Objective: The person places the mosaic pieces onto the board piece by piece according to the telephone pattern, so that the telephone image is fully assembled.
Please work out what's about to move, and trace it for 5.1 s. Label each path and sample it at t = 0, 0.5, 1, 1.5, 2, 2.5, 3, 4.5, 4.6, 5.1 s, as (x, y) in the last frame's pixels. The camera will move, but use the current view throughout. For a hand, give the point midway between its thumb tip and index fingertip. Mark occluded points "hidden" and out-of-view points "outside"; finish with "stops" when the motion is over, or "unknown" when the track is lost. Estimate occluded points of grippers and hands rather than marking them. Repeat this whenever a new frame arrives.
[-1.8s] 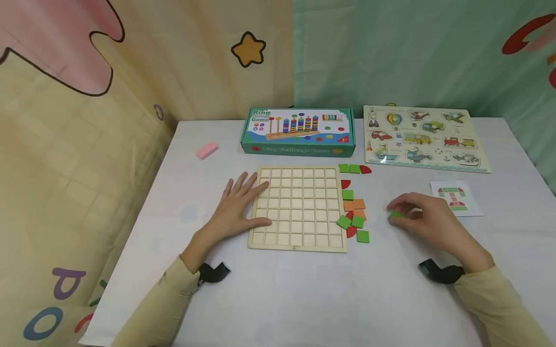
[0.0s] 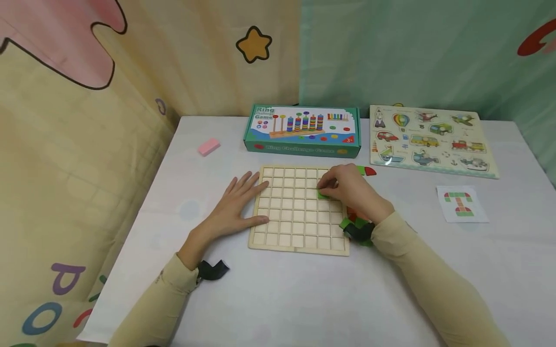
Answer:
red quarter-circle tile: (370, 172) (368, 169) (370, 171) (362, 167) (323, 181) stops
green square tile: (361, 170) (361, 170) (361, 170) (361, 170) (360, 170) (359, 170) (358, 170) (316, 173) (314, 174) (312, 183)
right hand: (317, 190) (363, 170) (365, 174) (358, 171) (322, 178) (330, 175) (355, 169) (316, 170) (313, 171) (308, 179)

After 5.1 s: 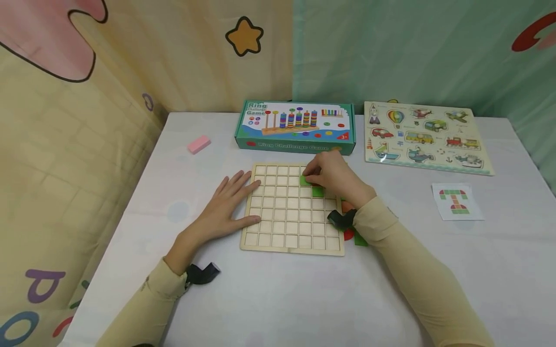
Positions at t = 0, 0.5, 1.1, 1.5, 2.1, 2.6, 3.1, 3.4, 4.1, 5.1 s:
green square tile: hidden (341, 167) (343, 167) (336, 166) (297, 173) (292, 181) stops
red quarter-circle tile: (344, 183) (344, 183) (344, 183) (344, 183) (344, 183) (344, 183) (344, 183) (344, 183) (344, 181) (277, 173)
right hand: (302, 177) (333, 169) (342, 169) (336, 166) (295, 168) (290, 177) (315, 174) (337, 177) (342, 182) (271, 170)

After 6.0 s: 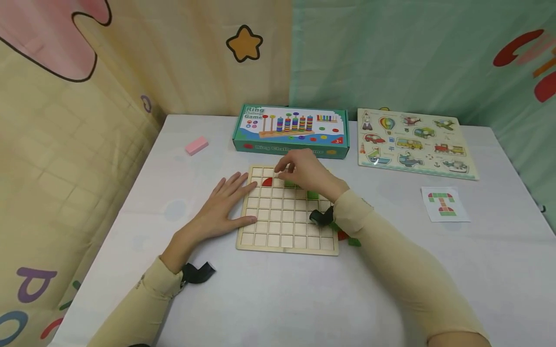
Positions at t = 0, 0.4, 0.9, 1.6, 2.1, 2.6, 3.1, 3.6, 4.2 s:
green square tile: (340, 197) (340, 197) (340, 197) (340, 195) (316, 182) (281, 174) (274, 177) (277, 179) (278, 181)
right hand: (275, 174) (315, 174) (338, 197) (338, 198) (313, 184) (276, 176) (269, 178) (272, 181) (273, 184)

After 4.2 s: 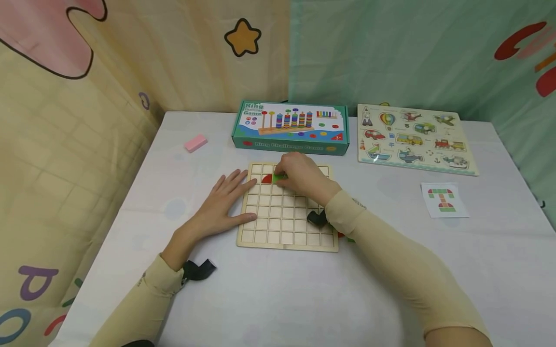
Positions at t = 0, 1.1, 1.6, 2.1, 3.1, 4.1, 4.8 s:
green square tile: (340, 195) (340, 195) (334, 190) (285, 180) (265, 189) stops
green square tile: (335, 221) (335, 221) (335, 221) hidden hidden (334, 220) (326, 214)
right hand: (273, 181) (340, 198) (337, 188) (284, 177) (269, 187) (334, 218) (321, 219)

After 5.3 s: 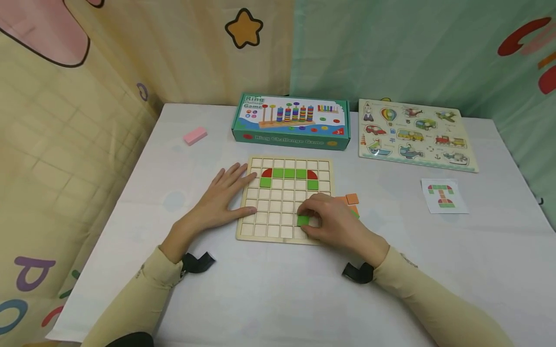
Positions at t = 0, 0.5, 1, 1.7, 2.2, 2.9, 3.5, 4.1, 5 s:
orange square tile: (352, 199) (352, 199) (352, 199) (352, 199) (352, 200) (352, 200) (350, 192) (295, 200) (289, 206)
right hand: (300, 222) (296, 225) (297, 224) (306, 216) (344, 198) (348, 201) (346, 194) (291, 199) (285, 209)

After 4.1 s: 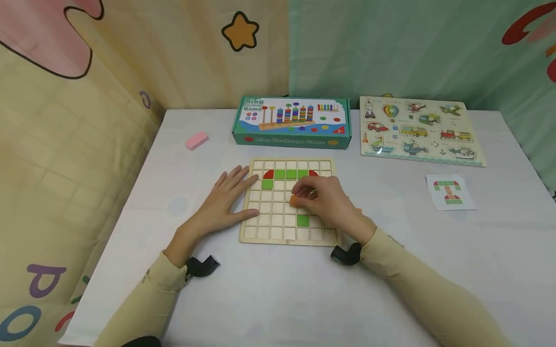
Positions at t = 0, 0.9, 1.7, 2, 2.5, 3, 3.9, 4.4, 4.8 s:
orange square tile: (343, 200) (343, 200) (354, 200) (358, 201) (338, 191) (303, 193) stops
green square tile: (353, 215) (353, 215) (353, 215) (353, 215) (353, 215) (353, 215) (353, 215) (364, 214) (355, 203)
wooden grid board: (290, 200) (290, 200) (301, 201) stops
right hand: (291, 200) (286, 210) (353, 202) (357, 204) (337, 190) (301, 191) (344, 197) (367, 217) (356, 207)

